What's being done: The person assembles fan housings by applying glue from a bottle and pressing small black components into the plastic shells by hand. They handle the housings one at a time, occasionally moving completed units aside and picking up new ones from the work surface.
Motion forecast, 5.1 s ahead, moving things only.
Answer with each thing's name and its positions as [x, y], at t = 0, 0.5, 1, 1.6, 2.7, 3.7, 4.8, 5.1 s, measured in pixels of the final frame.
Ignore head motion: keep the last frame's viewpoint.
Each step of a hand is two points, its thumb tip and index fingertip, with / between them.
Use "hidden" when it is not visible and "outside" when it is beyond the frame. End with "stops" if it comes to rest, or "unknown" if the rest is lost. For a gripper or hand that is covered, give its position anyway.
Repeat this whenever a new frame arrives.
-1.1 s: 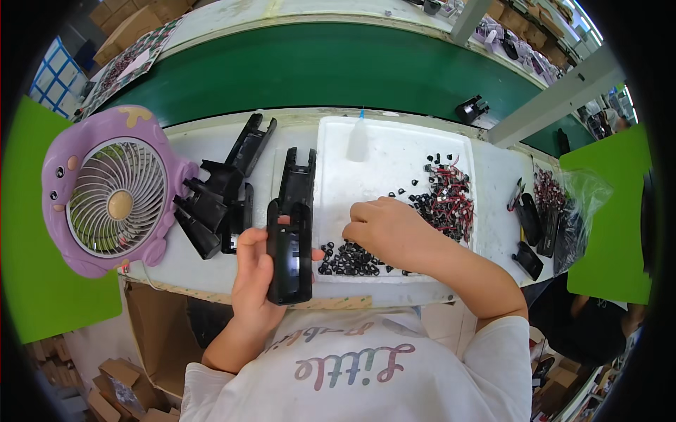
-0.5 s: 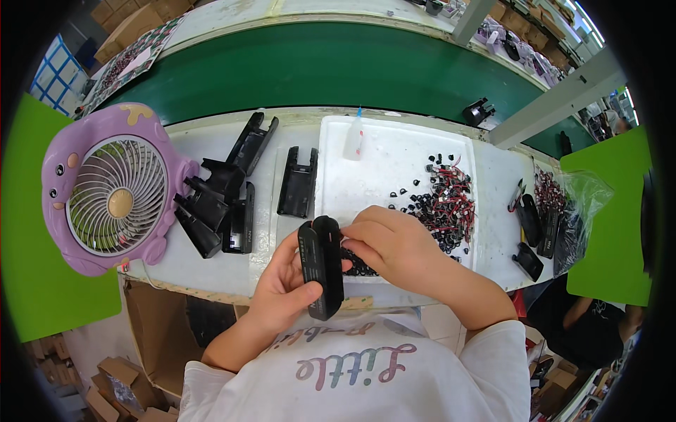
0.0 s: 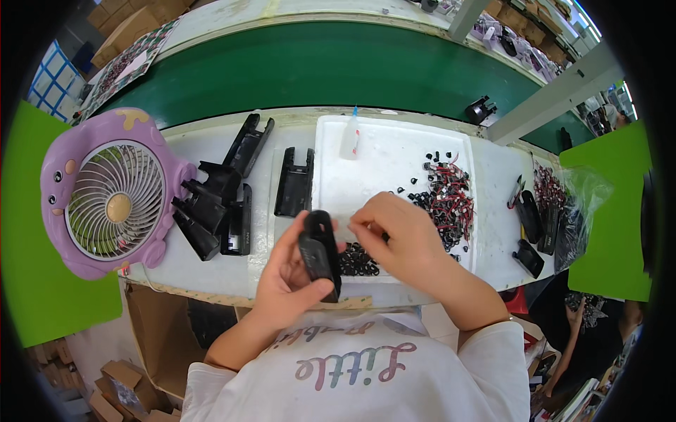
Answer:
black plastic housing shell: [320, 255] [288, 246] [295, 258] [316, 267] [331, 268] [314, 268] stops
white glue bottle with blue nozzle: [351, 138] [351, 138] [351, 138] [351, 138] [351, 138] [356, 142] [386, 242] [398, 183]
small black button piece: hidden hidden [332, 230] [335, 234] [331, 258] hidden hidden hidden
left hand: [329, 283]/[302, 211] [299, 267]/[281, 213] [302, 278]/[294, 223] [328, 300]/[314, 233] [344, 298]/[325, 241] [313, 282]/[319, 240] [323, 294]/[325, 240] [315, 291]/[321, 242]
right hand: [360, 229]/[364, 223] [340, 244]/[340, 238] [343, 238]/[340, 229] [342, 241]/[344, 235] [340, 265]/[345, 257] [370, 150]/[354, 131] [346, 252]/[344, 240] [362, 184]/[360, 169]

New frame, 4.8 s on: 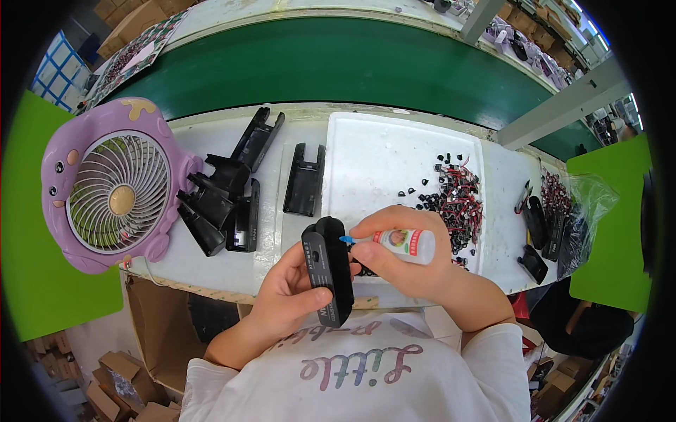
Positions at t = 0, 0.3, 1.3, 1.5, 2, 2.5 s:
white glue bottle with blue nozzle: [399, 244] [411, 184] [379, 132] stops
small black component: hidden hidden hidden [396, 229] [344, 249] [337, 247]
left hand: [331, 295]/[334, 239] [323, 291]/[329, 240] [323, 284]/[337, 247] [322, 284]/[337, 248] [322, 266]/[354, 255] [323, 261]/[351, 252]
right hand: [357, 252]/[354, 241] [374, 184]/[373, 168] [415, 247]/[408, 239] [414, 239]/[407, 232] [361, 255]/[361, 248] [350, 252]/[351, 247]

